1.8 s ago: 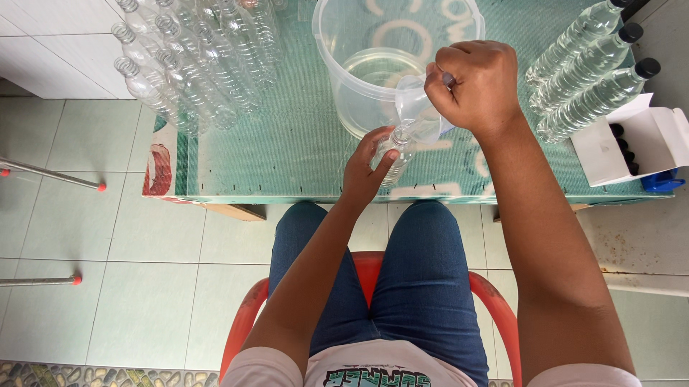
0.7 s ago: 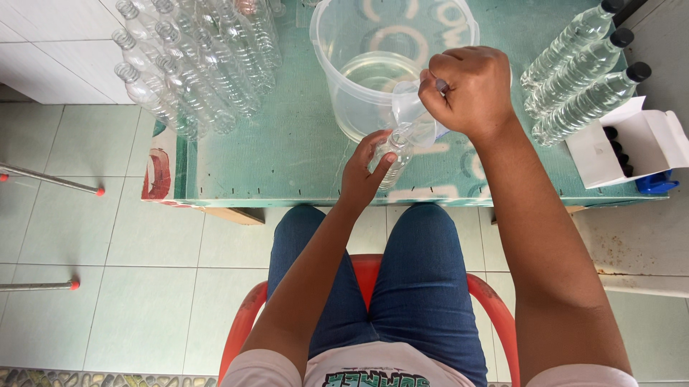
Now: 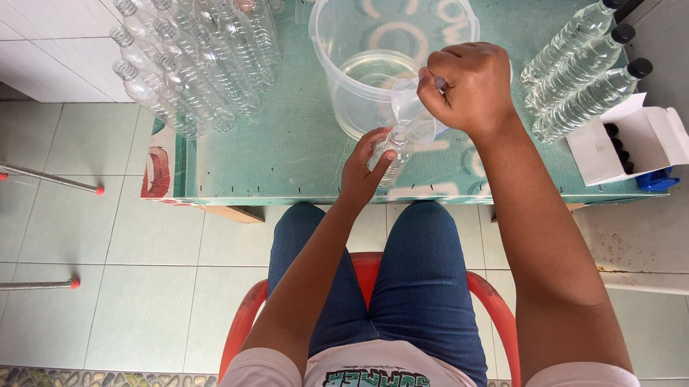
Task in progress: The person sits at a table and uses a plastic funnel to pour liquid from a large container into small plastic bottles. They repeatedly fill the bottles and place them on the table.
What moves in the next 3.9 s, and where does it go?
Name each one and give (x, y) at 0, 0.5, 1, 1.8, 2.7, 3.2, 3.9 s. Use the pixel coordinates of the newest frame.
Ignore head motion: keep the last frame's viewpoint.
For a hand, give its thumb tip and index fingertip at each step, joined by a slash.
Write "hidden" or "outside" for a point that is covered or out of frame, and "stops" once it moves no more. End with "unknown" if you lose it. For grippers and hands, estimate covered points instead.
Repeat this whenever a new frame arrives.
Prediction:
clear plastic measuring cup with handle: (428, 106) (427, 106) (430, 102) (443, 144) (437, 142) stops
left hand: (392, 153)/(389, 132) (392, 152)/(389, 130) (392, 153)/(389, 130) (382, 143)/(389, 123) outside/(532, 384) (408, 347)/(437, 289) (418, 214)/(393, 162)
right hand: (428, 71)/(444, 86) (423, 74)/(436, 89) (423, 76)/(439, 92) (470, 156)/(462, 161) (465, 154)/(459, 156) stops

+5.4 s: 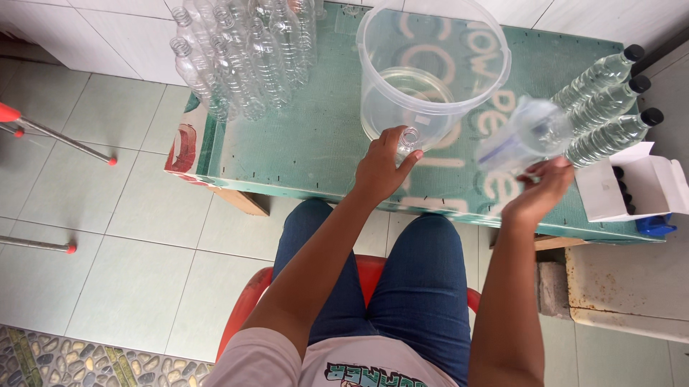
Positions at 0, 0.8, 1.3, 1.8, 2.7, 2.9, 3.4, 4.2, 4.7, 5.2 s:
clear plastic measuring cup with handle: (525, 137) (415, 101) (407, 107) (415, 52) (425, 41) (426, 38) (415, 85) (410, 103) (403, 70) (419, 66)
left hand: (418, 154)/(404, 130) (417, 154)/(406, 131) (415, 154)/(406, 131) (417, 155)/(407, 133) (419, 152)/(405, 132) (419, 152)/(405, 132) (418, 154)/(406, 133) (418, 154)/(396, 113) (413, 157)/(401, 134) (415, 158)/(402, 135)
right hand: (558, 165)/(545, 172) (416, 87)/(423, 92) (408, 97)/(409, 102) (431, 53)/(433, 58) (438, 46)/(437, 50) (441, 41)/(439, 48) (416, 74)/(420, 83) (402, 106)/(403, 103) (421, 52)/(415, 66) (431, 55)/(430, 58)

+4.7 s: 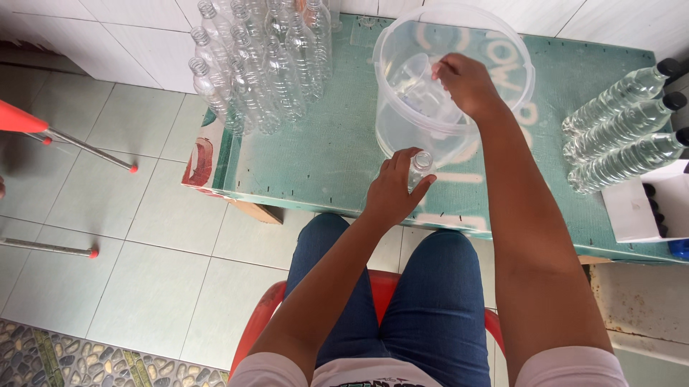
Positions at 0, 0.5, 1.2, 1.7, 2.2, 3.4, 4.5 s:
clear plastic measuring cup with handle: (422, 86) (438, 83) (495, 58) (492, 53) (467, 57) (526, 142) (484, 143)
right hand: (440, 68)/(434, 82) (451, 72)/(450, 74) (553, 23)/(534, 37) (519, 34)/(517, 41) (480, 58)/(482, 61) (583, 115)/(581, 152) (515, 105)/(531, 135)

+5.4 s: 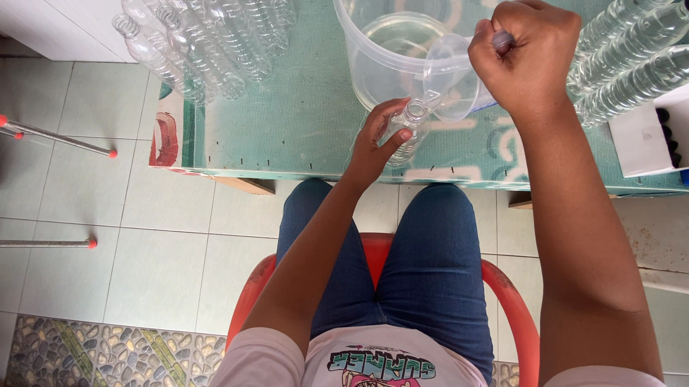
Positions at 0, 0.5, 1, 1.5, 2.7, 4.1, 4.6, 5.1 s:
right hand: (486, 27)/(513, 58) (482, 28)/(511, 59) (482, 26)/(509, 61) (483, 27)/(509, 60) (479, 27)/(507, 59) (477, 30)/(502, 59) stops

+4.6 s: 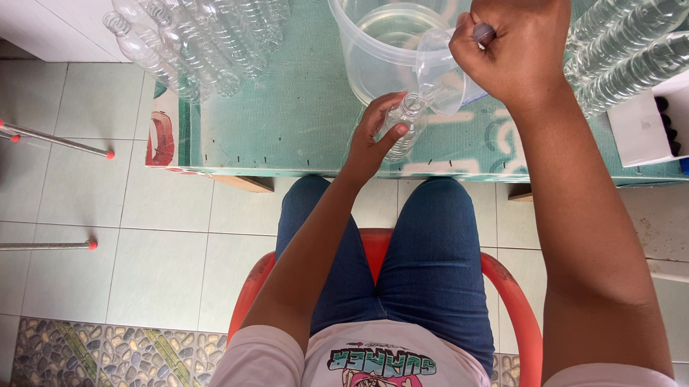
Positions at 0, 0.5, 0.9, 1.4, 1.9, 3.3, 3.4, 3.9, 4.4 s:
right hand: (471, 20)/(497, 48) (470, 19)/(494, 48) (468, 20)/(491, 47) (467, 22)/(489, 47) (465, 21)/(488, 46) (456, 22)/(474, 46) (455, 23)/(474, 47) (427, 37)/(444, 54) (446, 20)/(470, 44)

